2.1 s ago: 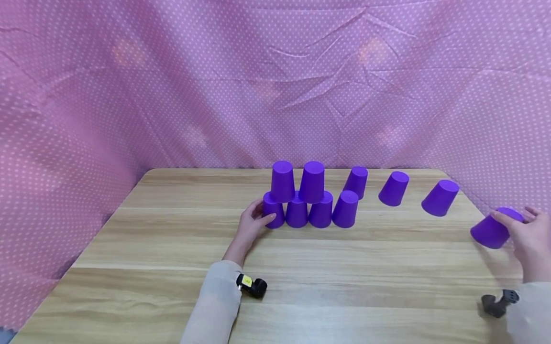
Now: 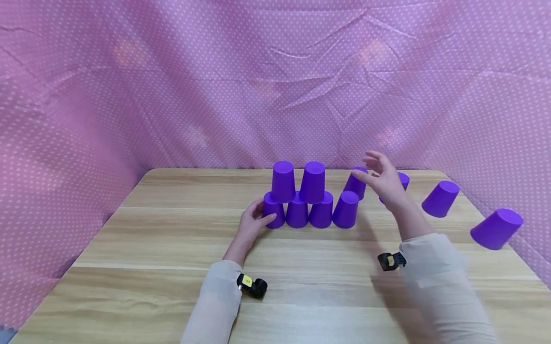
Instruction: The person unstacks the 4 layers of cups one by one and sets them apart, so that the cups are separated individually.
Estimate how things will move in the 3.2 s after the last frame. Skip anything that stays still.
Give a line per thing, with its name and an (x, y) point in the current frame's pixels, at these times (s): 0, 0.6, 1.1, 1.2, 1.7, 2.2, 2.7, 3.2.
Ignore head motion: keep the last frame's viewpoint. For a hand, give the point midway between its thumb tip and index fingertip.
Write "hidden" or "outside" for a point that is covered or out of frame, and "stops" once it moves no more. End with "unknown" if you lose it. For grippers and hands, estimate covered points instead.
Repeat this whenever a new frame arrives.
purple plastic cup: (313, 183) (313, 183) (313, 183) (314, 183) (317, 182) (328, 181) (360, 181) (406, 189)
right hand: (356, 161) (318, 170) (310, 174) (310, 175) (314, 175) (326, 174) (358, 175) (402, 183)

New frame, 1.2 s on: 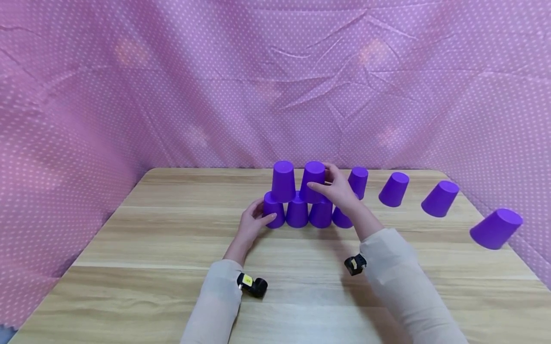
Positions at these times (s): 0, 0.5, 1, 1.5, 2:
purple plastic cup: (313, 183) (317, 181) (328, 180) (360, 181) (406, 188)
right hand: (310, 174) (314, 174) (326, 173) (358, 174) (401, 182)

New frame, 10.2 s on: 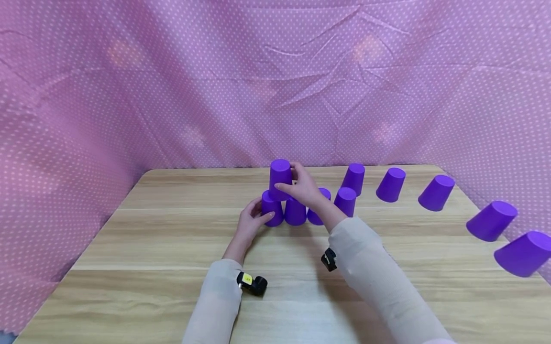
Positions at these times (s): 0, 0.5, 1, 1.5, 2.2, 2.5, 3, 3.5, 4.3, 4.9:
purple plastic cup: (281, 180) (282, 179) (295, 171) (319, 162) (362, 163) (380, 168) (412, 183) (435, 197) (446, 210) (455, 221)
right hand: (276, 174) (279, 173) (292, 166) (318, 158) (361, 158) (378, 163) (409, 179) (431, 195) unknown

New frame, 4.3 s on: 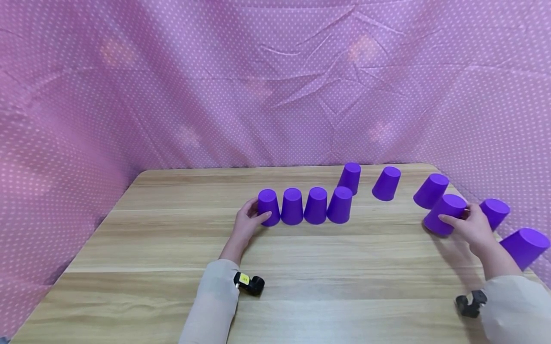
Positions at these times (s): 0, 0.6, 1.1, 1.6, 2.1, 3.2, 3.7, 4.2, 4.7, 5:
purple plastic cup: (441, 209) (450, 219) (447, 216) stops

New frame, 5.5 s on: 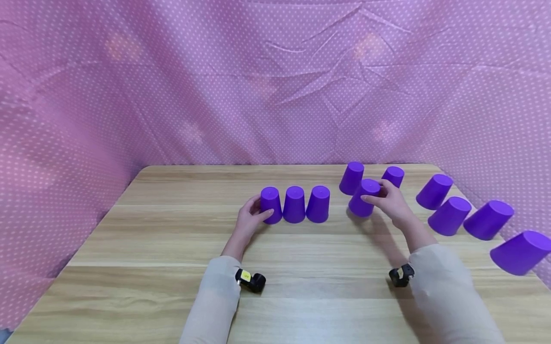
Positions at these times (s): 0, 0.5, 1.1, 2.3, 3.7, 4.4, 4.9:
purple plastic cup: (364, 198) (386, 196) (404, 200) (406, 206) stops
right hand: (363, 189) (385, 187) (402, 191) (407, 196) (363, 174) (321, 189) (315, 194)

